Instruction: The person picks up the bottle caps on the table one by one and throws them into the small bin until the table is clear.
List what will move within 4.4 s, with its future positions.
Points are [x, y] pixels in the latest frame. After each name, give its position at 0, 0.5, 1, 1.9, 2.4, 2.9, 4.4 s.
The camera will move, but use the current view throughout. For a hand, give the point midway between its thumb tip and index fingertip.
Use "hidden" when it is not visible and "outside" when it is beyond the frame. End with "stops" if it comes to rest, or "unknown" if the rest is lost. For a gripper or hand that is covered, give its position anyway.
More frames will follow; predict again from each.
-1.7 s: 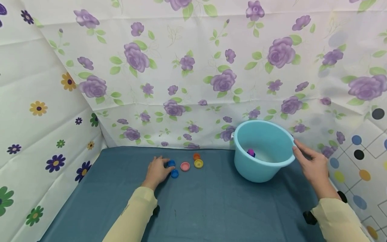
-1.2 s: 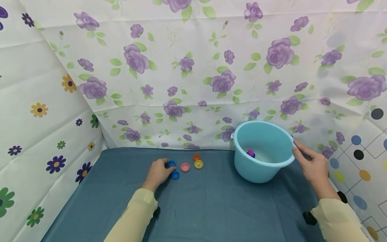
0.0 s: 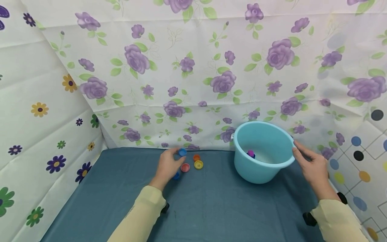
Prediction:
blue bottle cap: [183, 153] [195, 145] [211, 137] [239, 136] [253, 141] [255, 146] hidden
left hand: [182, 151] [195, 145] [211, 138] [237, 136] [251, 141] [253, 146] [238, 140]

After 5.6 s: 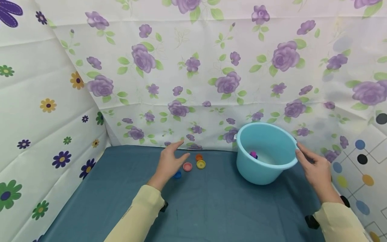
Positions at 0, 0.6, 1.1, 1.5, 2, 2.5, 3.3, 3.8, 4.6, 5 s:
blue bottle cap: [178, 175] [178, 175] [178, 175] [178, 174] [178, 174] [178, 175] [178, 166] [186, 158] [207, 142] [217, 138]
left hand: [185, 147] [178, 163] [177, 170] [177, 173] [177, 174] [177, 173] [176, 165] [185, 157] [206, 142] [217, 138]

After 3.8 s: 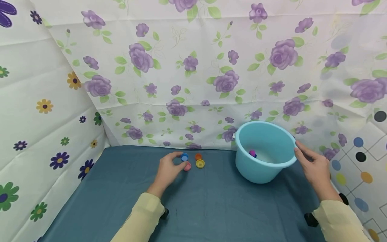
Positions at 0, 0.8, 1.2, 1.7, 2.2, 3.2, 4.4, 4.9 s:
blue bottle cap: [184, 157] [205, 142] [216, 137] [235, 133] [253, 132] [263, 139] hidden hidden
left hand: [184, 157] [204, 142] [215, 138] [233, 134] [250, 132] [261, 138] [239, 134] [203, 140]

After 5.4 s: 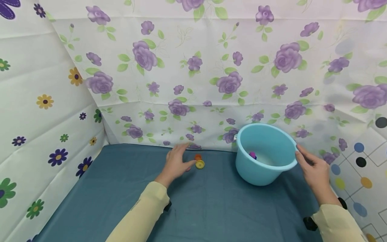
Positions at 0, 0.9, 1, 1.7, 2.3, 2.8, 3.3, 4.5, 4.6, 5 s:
pink bottle cap: [187, 166] [187, 166] [187, 166] [187, 166] [186, 166] [184, 167] [186, 162] [203, 147] [205, 146] [214, 141]
left hand: [191, 151] [187, 160] [187, 160] [187, 164] [185, 165] [184, 166] [186, 161] [203, 147] [204, 146] [213, 141]

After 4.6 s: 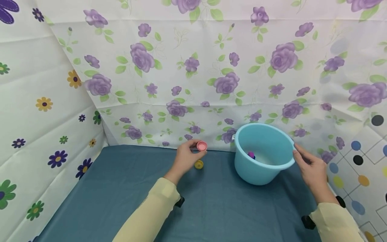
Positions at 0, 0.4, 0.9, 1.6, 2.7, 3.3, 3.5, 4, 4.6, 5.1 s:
pink bottle cap: [202, 146] [210, 141] [224, 136] [247, 135] hidden hidden hidden hidden hidden hidden
left hand: [202, 146] [211, 141] [224, 136] [246, 135] [263, 144] [262, 144] [260, 143] [232, 135] [198, 139] [196, 152]

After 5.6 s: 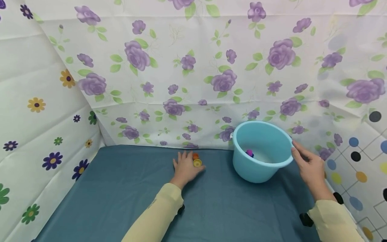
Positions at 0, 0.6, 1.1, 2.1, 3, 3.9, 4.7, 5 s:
yellow bottle cap: [197, 163] [196, 162] [195, 162] [190, 156] [197, 142] [226, 129] [248, 135] [252, 138]
left hand: [196, 157] [194, 160] [194, 161] [189, 155] [196, 142] [223, 129] [247, 135] [251, 138]

